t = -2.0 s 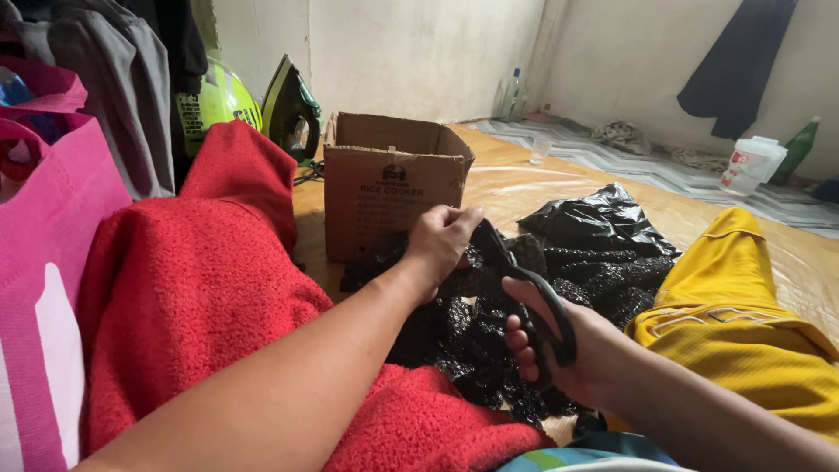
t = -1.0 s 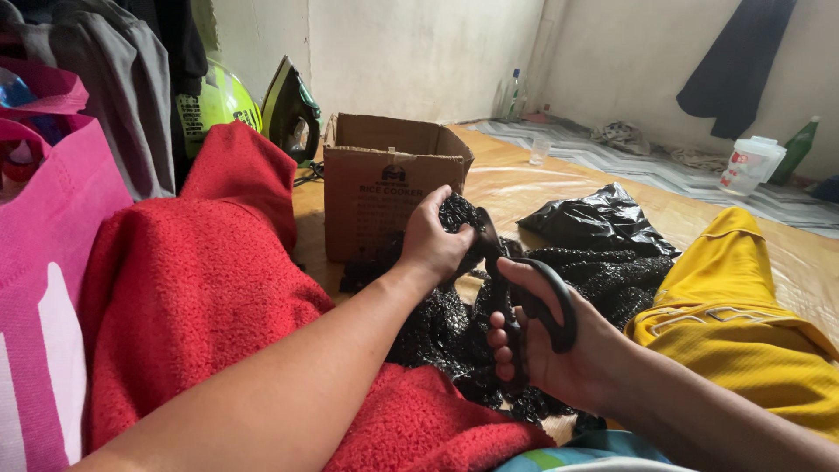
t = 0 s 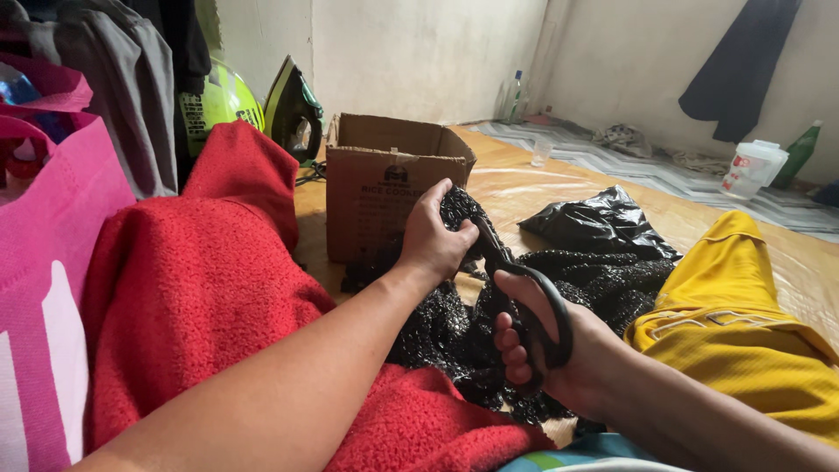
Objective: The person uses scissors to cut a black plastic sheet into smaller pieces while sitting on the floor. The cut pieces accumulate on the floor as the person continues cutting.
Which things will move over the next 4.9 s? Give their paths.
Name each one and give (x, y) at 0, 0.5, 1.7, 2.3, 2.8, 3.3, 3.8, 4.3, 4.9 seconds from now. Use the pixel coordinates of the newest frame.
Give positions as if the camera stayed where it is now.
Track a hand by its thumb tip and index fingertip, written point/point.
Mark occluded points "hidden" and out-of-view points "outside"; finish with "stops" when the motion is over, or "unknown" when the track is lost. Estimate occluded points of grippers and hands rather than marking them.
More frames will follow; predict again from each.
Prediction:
black scissors: (515, 291) (513, 285) (518, 286) (520, 283) (523, 278) (521, 287) (520, 284) (522, 275) (520, 277)
right hand: (505, 276)/(509, 314) (507, 273)/(508, 306) (508, 269)/(513, 303) (519, 254)/(510, 305) (525, 249)/(511, 287) (516, 259)/(511, 308) (512, 260)/(511, 300) (523, 246)/(507, 291) (519, 249)/(512, 300)

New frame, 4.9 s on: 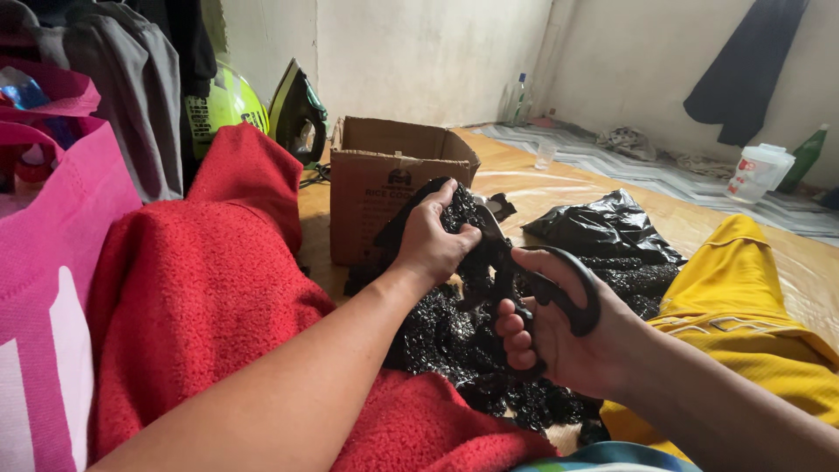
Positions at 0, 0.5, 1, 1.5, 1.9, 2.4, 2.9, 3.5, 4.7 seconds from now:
black scissors: (523, 282) (524, 285) (531, 271) (530, 288) (524, 296) (519, 311) (513, 336) hidden (497, 305)
black plastic bubble wrap sheet: (469, 275) (471, 277) (475, 283) (470, 278) (462, 281) (469, 317) (467, 337) (481, 371) (450, 317)
left hand: (475, 228)/(452, 181) (479, 226)/(456, 179) (489, 240)/(469, 190) (477, 211)/(439, 185) (452, 220)/(456, 187) (465, 253)/(463, 215) (473, 277)/(468, 238) (445, 295)/(443, 277) (441, 255)/(417, 225)
right hand: (522, 253)/(515, 305) (514, 263)/(520, 303) (532, 249)/(528, 291) (515, 273)/(523, 313) (520, 267)/(514, 318) (512, 298)/(515, 336) (507, 318)/(509, 359) (460, 281)/(506, 281) (485, 322)/(499, 333)

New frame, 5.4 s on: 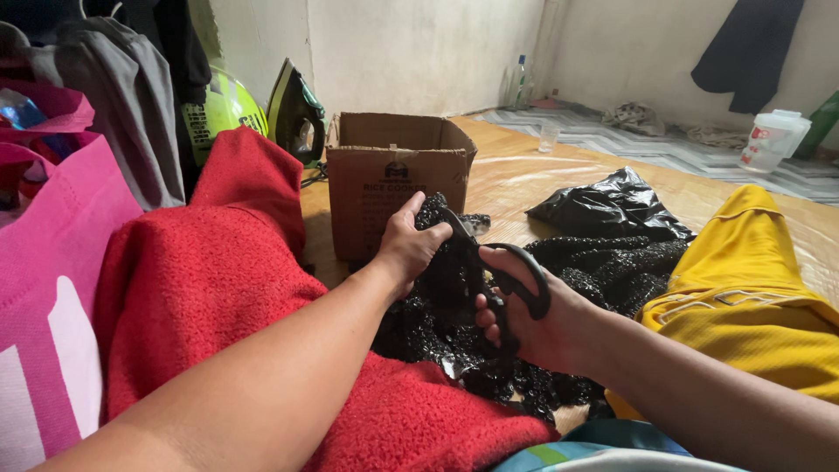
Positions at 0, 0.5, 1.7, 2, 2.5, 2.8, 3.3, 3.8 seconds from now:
black scissors: (493, 275) (495, 273) (499, 265) (500, 268) (494, 266) (498, 264) (493, 265) (500, 259)
left hand: (449, 228)/(420, 194) (460, 235)/(432, 200) (457, 227)/(432, 192) (441, 202)/(432, 191) (448, 216)/(420, 177) (445, 213)/(414, 175) (454, 217)/(424, 178) (457, 220)/(428, 181)
right hand: (487, 253)/(480, 283) (494, 247)/(483, 272) (497, 245)/(490, 270) (496, 246)/(487, 274) (497, 243)/(485, 271) (495, 245)/(482, 277) (490, 247)/(488, 273) (498, 235)/(486, 260)

